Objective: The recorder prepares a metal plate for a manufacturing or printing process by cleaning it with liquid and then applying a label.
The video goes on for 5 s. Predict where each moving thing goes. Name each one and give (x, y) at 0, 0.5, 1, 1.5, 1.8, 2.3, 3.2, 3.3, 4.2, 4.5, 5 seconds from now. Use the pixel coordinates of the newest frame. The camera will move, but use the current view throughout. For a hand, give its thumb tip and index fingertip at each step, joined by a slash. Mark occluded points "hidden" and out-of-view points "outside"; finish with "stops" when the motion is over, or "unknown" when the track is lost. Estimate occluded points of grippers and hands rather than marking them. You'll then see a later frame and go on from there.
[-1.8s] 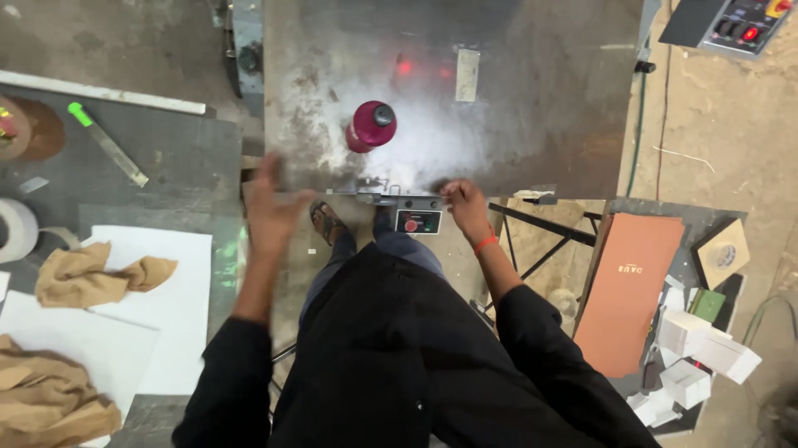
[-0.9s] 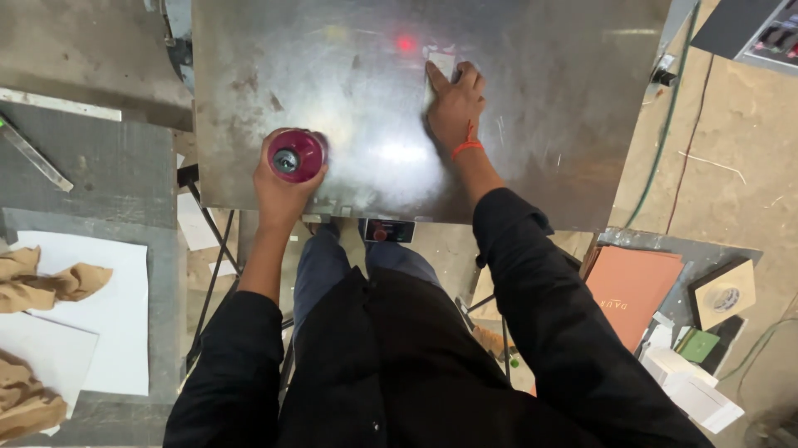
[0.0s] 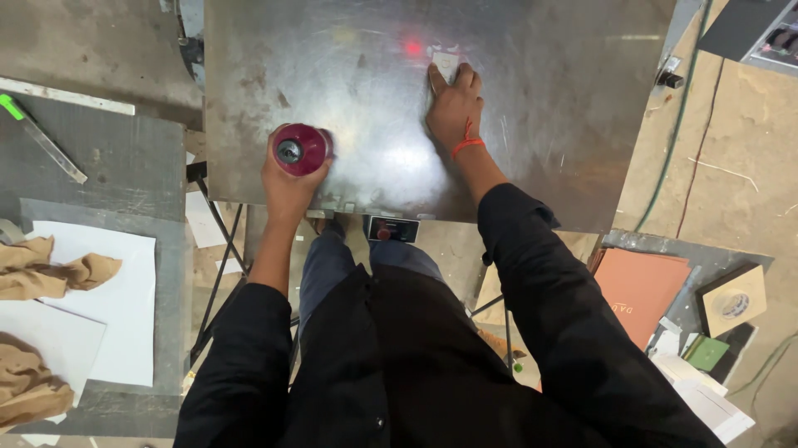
magenta bottle: (299, 148) (248, 251) outside outside stops
green utility knife: (41, 138) (41, 138) (41, 138) (41, 138) (41, 138) (36, 124) (115, 173) (77, 162) (84, 152) stops
left hand: (331, 160)/(296, 129) (270, 256)/(240, 244) (1, 217)/outside (45, 192)/outside (81, 178)/(40, 167) (70, 150)/(29, 154) (120, 195)/(117, 197) (90, 189)/(88, 191) (353, 430)/(360, 426) outside outside
right hand: (441, 99)/(433, 67) (358, 257)/(371, 258) (370, 250)/(378, 254) (350, 290)/(364, 300) (352, 293)/(351, 291) (371, 317)/(372, 315) (358, 265)/(357, 260) (359, 260)/(364, 256) (274, 331)/(279, 325) (266, 367)/(271, 353) (286, 369)/(291, 356)

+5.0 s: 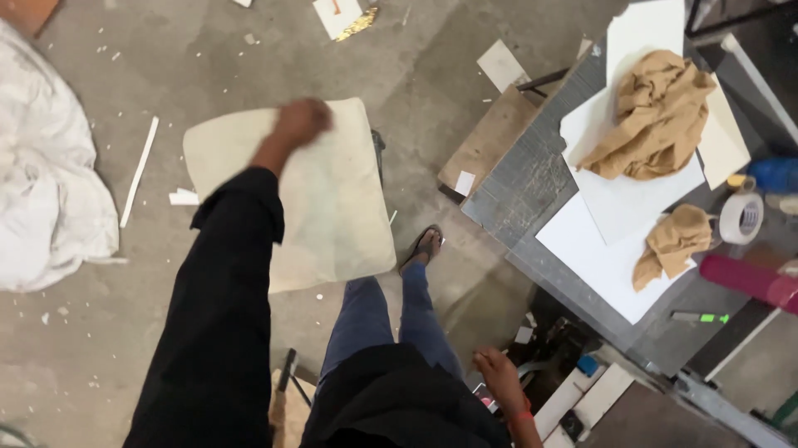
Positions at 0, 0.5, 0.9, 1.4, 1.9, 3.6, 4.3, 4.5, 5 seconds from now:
metal stool with cream cushion: (305, 199) (313, 196) (272, 193) (195, 169) hidden (175, 213) stops
blue tape dispenser: hidden hidden hidden hidden hidden hidden (402, 385) outside outside
left hand: (327, 127)/(323, 125) (364, 155)/(358, 131) (301, 124)/(272, 118) (249, 179)/(215, 147) (337, 99)/(348, 93) unknown
right hand: (479, 354)/(477, 350) (486, 374)/(483, 374) (480, 368)/(481, 363) (490, 300)/(490, 295) (541, 181)/(532, 194) (434, 120)/(418, 122) (380, 344)/(392, 402) (358, 416)/(347, 447) outside

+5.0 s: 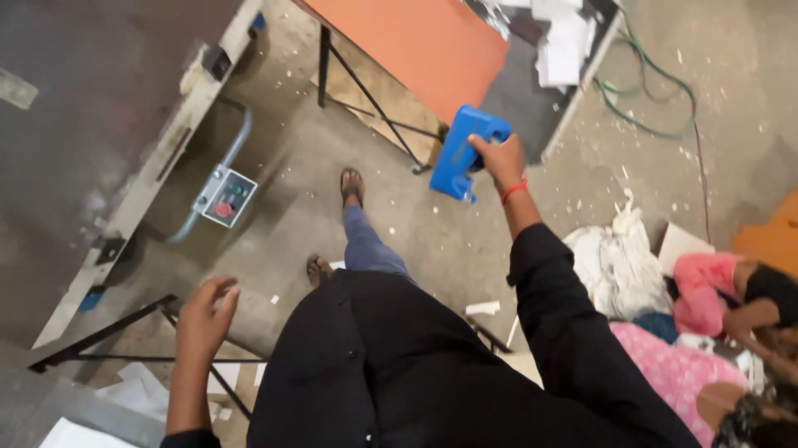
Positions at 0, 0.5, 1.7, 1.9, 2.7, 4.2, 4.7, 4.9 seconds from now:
blue tape dispenser: (466, 152) (454, 24) stops
clear tape strip: hidden hidden (442, 77) (440, 80) (447, 92) (406, 103) outside outside
left hand: (241, 288)/(235, 275) (230, 154)/(230, 160) (421, 44)/(432, 72) (430, 60)/(434, 78) (452, 83)/(450, 97) (403, 83)/(403, 86) outside outside
right hand: (471, 137)/(492, 136) (461, 15)/(475, 22) (446, 82)/(442, 90) (444, 79)/(441, 87) (437, 86)/(440, 94) (414, 109)/(406, 116) outside outside

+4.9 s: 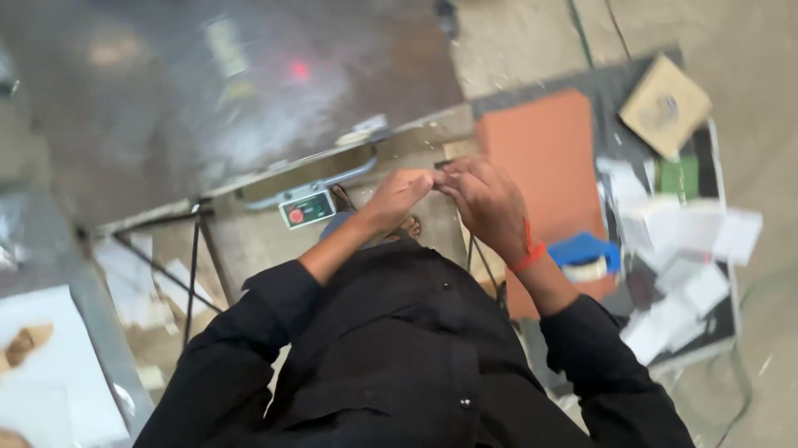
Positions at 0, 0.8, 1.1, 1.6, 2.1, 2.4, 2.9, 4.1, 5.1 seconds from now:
clear tape strip: (438, 180) (269, 121) (269, 102) (258, 59) (235, 33) (233, 32) (230, 33) stops
left hand: (426, 174)/(447, 179) (272, 147)/(278, 136) (276, 134)/(274, 134) (257, 86)/(257, 89) (243, 65)/(233, 68) (243, 62)/(224, 71) stops
right hand: (445, 188)/(448, 181) (276, 80)/(278, 85) (276, 70)/(275, 70) (263, 30)/(265, 30) (237, 11)/(235, 7) (235, 11)/outside (231, 12)/(232, 11) (228, 13)/(229, 9) (238, 12)/outside

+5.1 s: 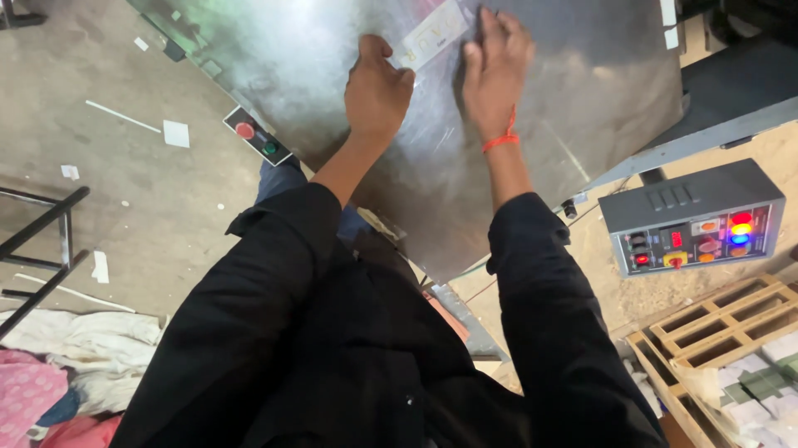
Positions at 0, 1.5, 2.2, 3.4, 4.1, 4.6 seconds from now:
left hand: (403, 74)/(383, 52) (404, 110)/(417, 70) (340, 155)/(355, 131) (331, 359)/(308, 352) (348, 376)/(314, 382) (314, 395)/(312, 385)
right hand: (470, 47)/(488, 12) (421, 93)/(449, 43) (387, 69)/(458, 43) (277, 406)/(276, 404) (305, 404)/(301, 401) (292, 389)/(288, 384)

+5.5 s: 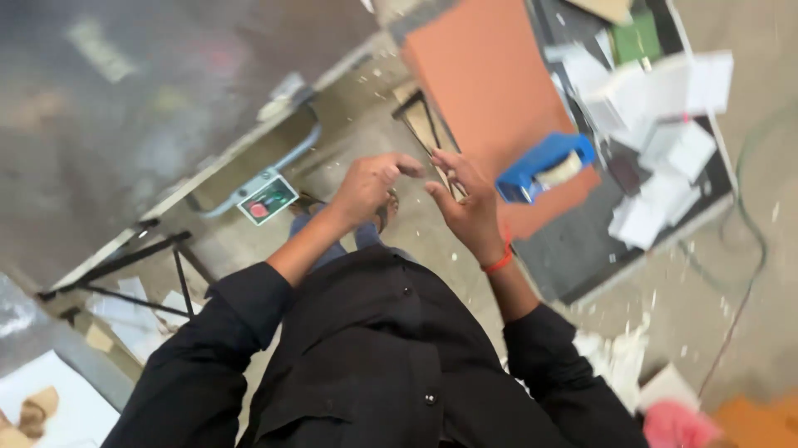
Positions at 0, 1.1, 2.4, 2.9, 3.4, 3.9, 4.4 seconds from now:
clear tape strip: (424, 168) (163, 180) (28, 38) (127, 69) (100, 57) (92, 52) (101, 53)
left hand: (394, 165)/(416, 169) (174, 205)/(179, 184) (40, 88)/(71, 82) (133, 97)/(126, 104) (118, 84)/(103, 101) (107, 73)/(97, 99) (118, 73)/(103, 100)
right hand: (429, 182)/(435, 157) (139, 156)/(146, 158) outside (121, 37)/(105, 28) (80, 30)/(77, 24) (78, 32)/(68, 13) (86, 36)/(80, 25)

